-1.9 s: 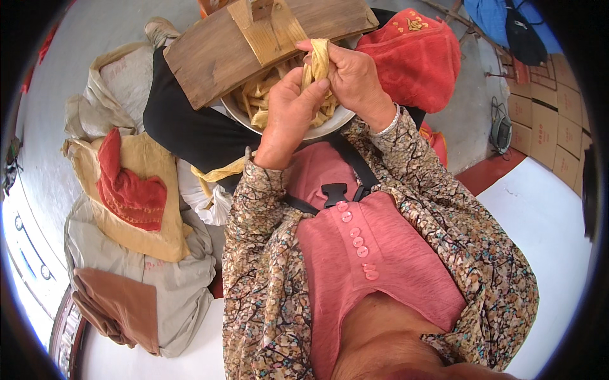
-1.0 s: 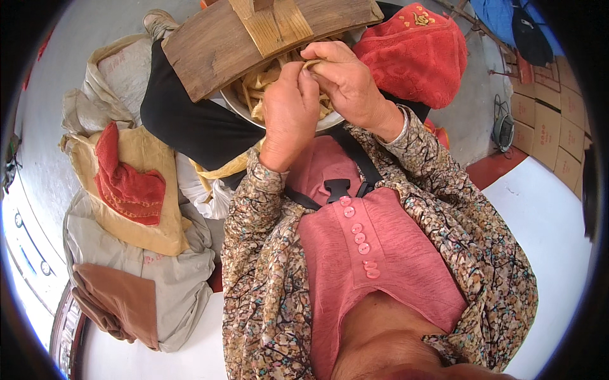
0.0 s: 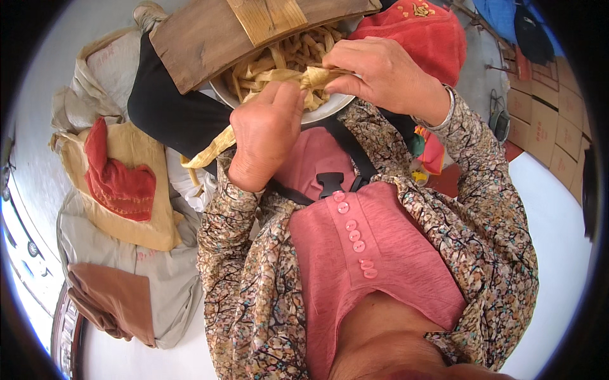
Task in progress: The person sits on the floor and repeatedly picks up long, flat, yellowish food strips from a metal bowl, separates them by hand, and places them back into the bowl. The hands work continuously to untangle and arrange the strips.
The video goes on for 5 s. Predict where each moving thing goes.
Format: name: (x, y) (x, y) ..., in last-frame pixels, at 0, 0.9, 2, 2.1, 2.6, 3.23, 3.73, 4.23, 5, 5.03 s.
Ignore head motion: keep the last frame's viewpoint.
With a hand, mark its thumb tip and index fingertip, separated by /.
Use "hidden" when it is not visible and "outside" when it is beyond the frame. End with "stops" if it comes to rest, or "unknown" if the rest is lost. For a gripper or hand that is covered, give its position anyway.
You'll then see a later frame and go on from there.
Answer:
long flat yellowish food strip: (309, 80) (311, 95) (242, 13) (235, 21) (283, 52) (298, 73) (311, 100) (307, 73) (306, 84) (306, 84)
left hand: (301, 94)/(297, 88) (316, 111)/(319, 116) (232, 15)/(229, 20) (227, 27)/(226, 32) (287, 62)/(273, 68) (315, 99)/(306, 76) (303, 112)/(304, 91) (310, 80)/(299, 74) (297, 101)/(293, 96) (300, 100)/(296, 95)
right hand: (329, 80)/(340, 68) (330, 118)/(329, 104) (301, 7)/(300, 6) (310, 13)/(310, 5) (291, 57)/(310, 57) (293, 80)/(280, 62) (307, 99)/(294, 108) (307, 82)/(300, 78) (332, 59)/(317, 35) (326, 71)/(313, 47)

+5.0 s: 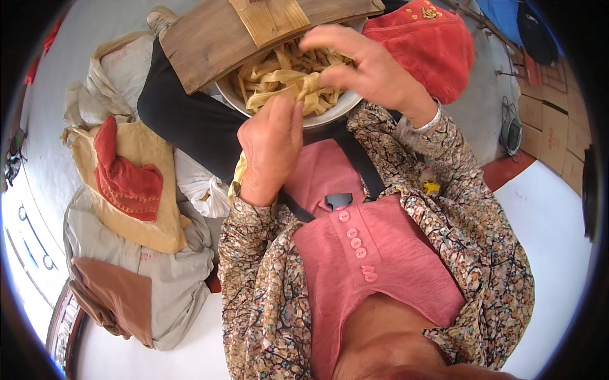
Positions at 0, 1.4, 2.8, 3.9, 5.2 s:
long flat yellowish food strip: (306, 87) (263, 47) (312, 103) (306, 93) (279, 21)
left hand: (301, 104)/(297, 98) (247, 44)/(248, 46) (299, 114)/(304, 92) (302, 112)/(301, 107) (261, 31)/(267, 29)
right hand: (324, 73)/(312, 51) (295, 32)/(294, 21) (307, 101)/(299, 113) (319, 59)/(304, 56) (302, 10)/(297, 10)

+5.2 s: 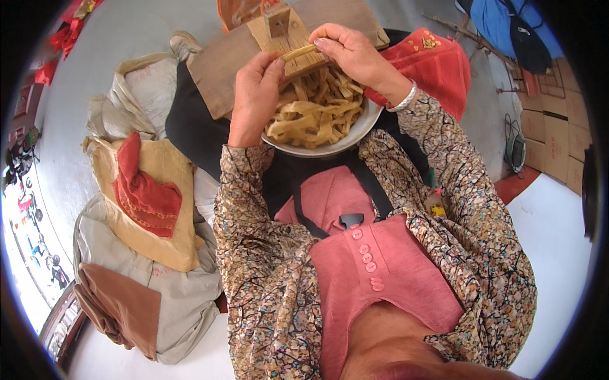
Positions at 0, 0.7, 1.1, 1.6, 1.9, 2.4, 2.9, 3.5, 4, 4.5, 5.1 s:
long flat yellowish food strip: (297, 53) (307, 90) (319, 145) (322, 88) (323, 107) (331, 124) (328, 105) (329, 114) (324, 122) (329, 113) (296, 55)
left hand: (281, 62)/(286, 60) (307, 73)/(315, 77) (298, 94)/(302, 105) (332, 109)/(333, 100) (315, 123)/(314, 116) (332, 134)/(326, 112) (316, 115)/(330, 118) (327, 127)/(319, 129) (319, 139)/(316, 134) (323, 128)/(321, 129) (281, 58)/(287, 60)
right hand: (317, 43)/(312, 43) (297, 70)/(299, 63) (309, 146)/(306, 157) (317, 89)/(308, 79) (323, 106)/(331, 107) (327, 124)/(313, 121) (326, 88)/(319, 93) (346, 113)/(350, 108) (345, 125)/(337, 110) (335, 116)/(327, 99) (315, 45)/(311, 46)

